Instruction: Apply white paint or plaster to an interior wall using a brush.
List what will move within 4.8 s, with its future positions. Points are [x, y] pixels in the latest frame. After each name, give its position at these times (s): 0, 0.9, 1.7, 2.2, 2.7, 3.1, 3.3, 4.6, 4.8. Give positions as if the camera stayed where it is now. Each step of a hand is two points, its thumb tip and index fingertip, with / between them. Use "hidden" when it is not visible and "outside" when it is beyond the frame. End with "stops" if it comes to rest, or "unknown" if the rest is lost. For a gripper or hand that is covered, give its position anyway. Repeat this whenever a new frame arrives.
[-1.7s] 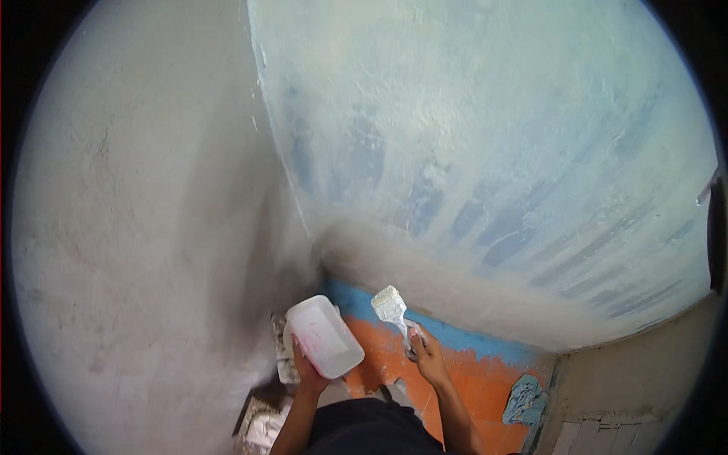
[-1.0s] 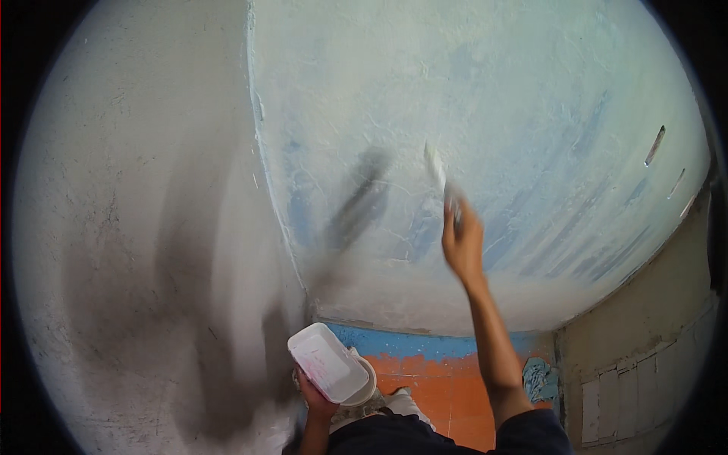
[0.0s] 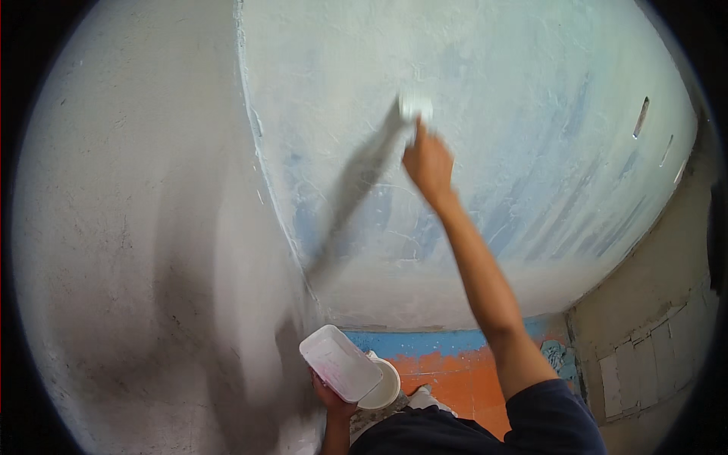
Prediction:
white paint-covered paintbrush: [417, 113] [404, 196] [425, 218] [472, 95] [433, 244] [433, 192] [419, 286] [426, 258] [437, 272]
pink rectangular plastic paint tub: [340, 364] [336, 364] [350, 358] [340, 371] [337, 373] [331, 378] [335, 379] [383, 352] [400, 348]
left hand: [313, 367]/[332, 350] [309, 368]/[326, 349] [320, 365]/[338, 346] [313, 376]/[332, 359] [313, 374]/[332, 358] [308, 381]/[327, 366] [311, 382]/[331, 368] [367, 363]/[381, 335] [377, 359]/[386, 337]
right hand: [419, 149]/[423, 119] [402, 223]/[408, 198] [425, 242]/[431, 220] [468, 124]/[475, 107] [433, 259]/[439, 251] [429, 212]/[432, 207] [416, 288]/[415, 287] [431, 270]/[429, 281] [449, 285]/[447, 291]

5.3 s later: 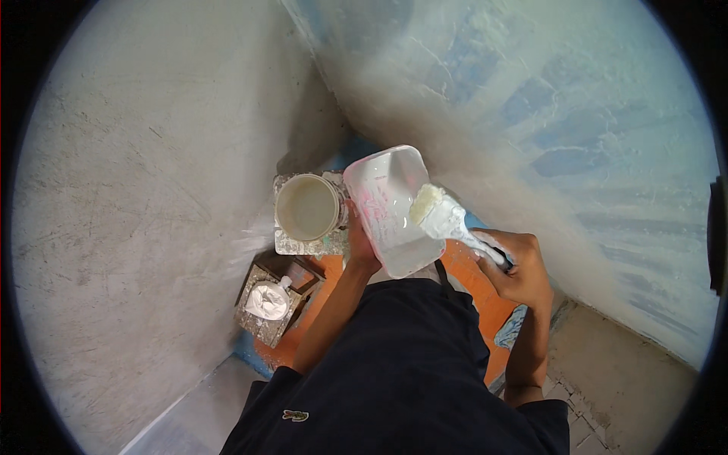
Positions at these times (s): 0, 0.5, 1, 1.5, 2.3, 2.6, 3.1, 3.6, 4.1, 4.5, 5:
white paint-covered paintbrush: [452, 225] [464, 270] [449, 260] [486, 234] [487, 234] [492, 237] [492, 239] [497, 240] [509, 223] [504, 229] [481, 231]
pink rectangular plastic paint tub: [394, 210] [427, 222] [412, 212] [447, 239] [450, 243] [453, 246] [451, 248] [448, 250] [458, 243] [460, 242] [452, 241]
left hand: [347, 201]/[382, 185] [386, 214]/[418, 197] [367, 212]/[397, 190] [420, 210]/[439, 210] [429, 214]/[448, 215] [430, 217]/[449, 218] [442, 218]/[454, 224] [434, 219]/[450, 223] [438, 217]/[460, 218] [440, 214]/[461, 219] [439, 217]/[455, 222]
right hand: [481, 255]/[476, 235] [489, 285]/[483, 267] [472, 277]/[465, 259] [507, 254]/[501, 238] [505, 250]/[499, 236] [512, 256]/[506, 242] [511, 251]/[506, 240] [514, 253]/[514, 241] [527, 251]/[521, 234] [523, 256]/[518, 236] [498, 250]/[496, 235]

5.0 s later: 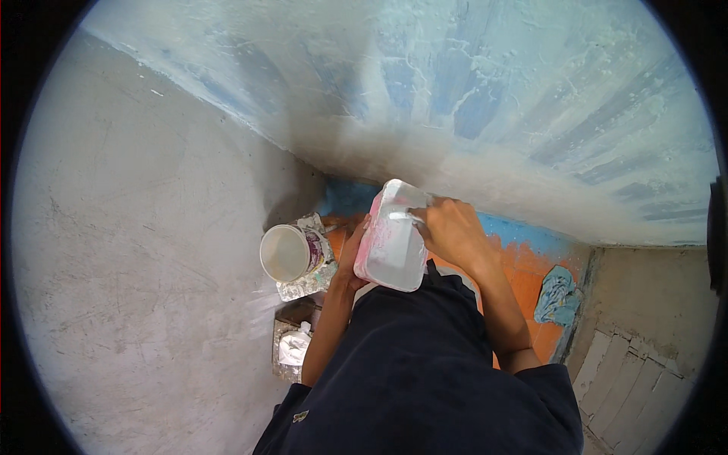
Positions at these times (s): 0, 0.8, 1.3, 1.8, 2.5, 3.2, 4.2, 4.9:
white paint-covered paintbrush: [404, 215] [412, 238] [388, 258] [385, 253] [378, 253] [351, 236] [337, 169] [352, 114]
pink rectangular plastic paint tub: [394, 235] [385, 247] [379, 242] [363, 234] [358, 233] [324, 247] [240, 255] [227, 253]
left hand: [370, 219]/[393, 218] [363, 228]/[386, 225] [343, 231]/[364, 221] [329, 235]/[351, 219] [315, 238]/[340, 217] [289, 260]/[306, 237] [215, 264]/[230, 247] [205, 260]/[219, 243]
right hand: [429, 225]/[421, 213] [442, 242]/[426, 232] [421, 260]/[405, 250] [418, 256]/[400, 250] [408, 256]/[400, 250] [378, 238]/[374, 235] [338, 174]/[334, 181] [353, 127]/[347, 139]

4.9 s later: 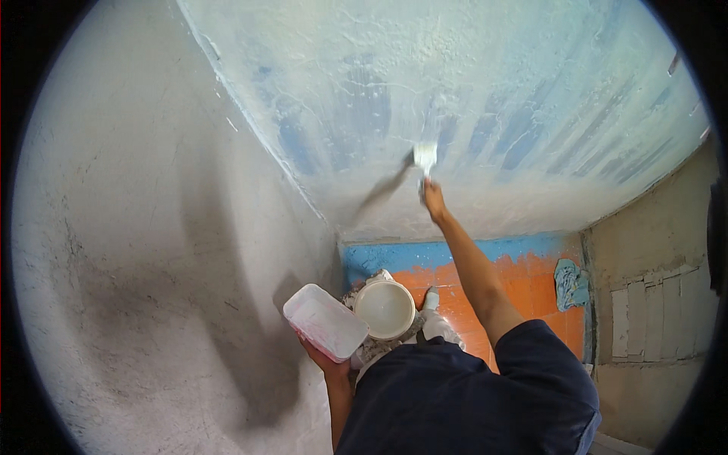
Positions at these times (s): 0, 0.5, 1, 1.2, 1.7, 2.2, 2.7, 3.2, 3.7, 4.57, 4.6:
white paint-covered paintbrush: [425, 164] [464, 88] [446, 185] [456, 114] [442, 207] [448, 132] [442, 140] [440, 212] [460, 94] [454, 165] [448, 183]
pink rectangular plastic paint tub: [325, 323] [328, 319] [342, 310] [335, 313] [350, 305] [349, 302] [351, 306] [360, 303] [356, 298] [364, 295] [364, 297]
left hand: [298, 337]/[308, 315] [301, 330]/[313, 310] [312, 321]/[324, 301] [310, 321]/[321, 301] [321, 313]/[337, 294] [326, 308]/[341, 291] [327, 313]/[343, 295] [333, 308]/[350, 289] [328, 306]/[346, 284] stops
right hand: [428, 175]/[422, 187] [462, 107]/[455, 127] [438, 188]/[435, 196] [455, 127]/[448, 143] [436, 199]/[432, 211] [452, 149]/[443, 166] [442, 145]/[436, 157] [439, 202]/[433, 211] [464, 117]/[454, 135] [453, 173]/[450, 186] [448, 178]/[445, 189]

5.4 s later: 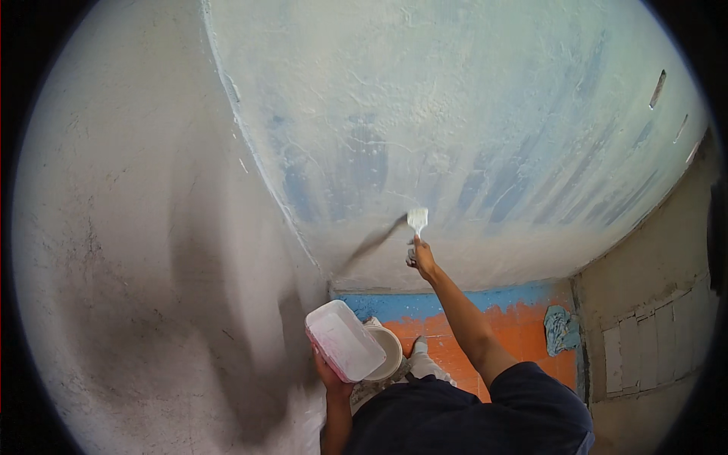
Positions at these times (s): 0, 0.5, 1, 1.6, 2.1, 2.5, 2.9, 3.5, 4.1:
white paint-covered paintbrush: [417, 226] [453, 137] [428, 216] [404, 247] [423, 199] [416, 251] [423, 202] [468, 142] [437, 254]
pink rectangular plastic paint tub: [345, 343] [341, 346] [339, 351] [337, 358] [338, 355] [353, 345] [343, 349] [354, 342] [341, 353]
right hand: [419, 230]/[412, 244] [448, 164]/[448, 173] [423, 222]/[424, 235] [413, 250]/[412, 258] [419, 216]/[412, 228] [410, 251]/[407, 262] [428, 222]/[420, 235] [469, 163]/[460, 176] [436, 249]/[433, 258]

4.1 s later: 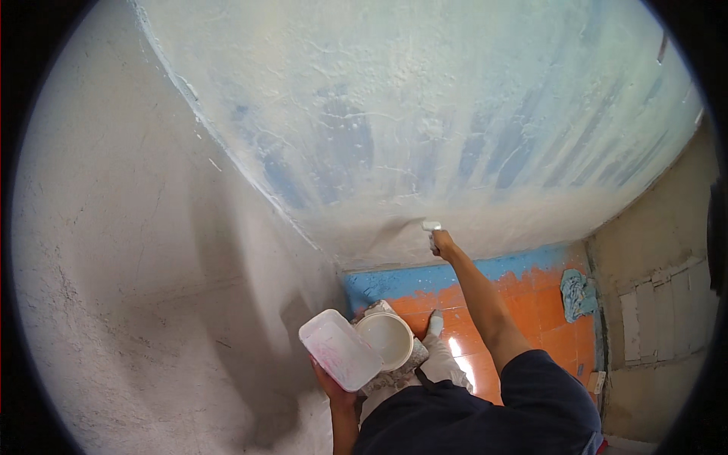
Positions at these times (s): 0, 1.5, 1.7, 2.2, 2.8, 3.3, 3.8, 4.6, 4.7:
white paint-covered paintbrush: [432, 230] [425, 128] [425, 233] [437, 86] [407, 226] [402, 150] [399, 195] [412, 241] [412, 214]
right hand: [431, 225]/[428, 235] [432, 146]/[428, 167] [424, 227]/[424, 241] [440, 110]/[433, 128] [408, 227]/[407, 234] [409, 166]/[401, 187] [398, 194]/[396, 200] [410, 240]/[409, 247] [416, 216]/[414, 223]

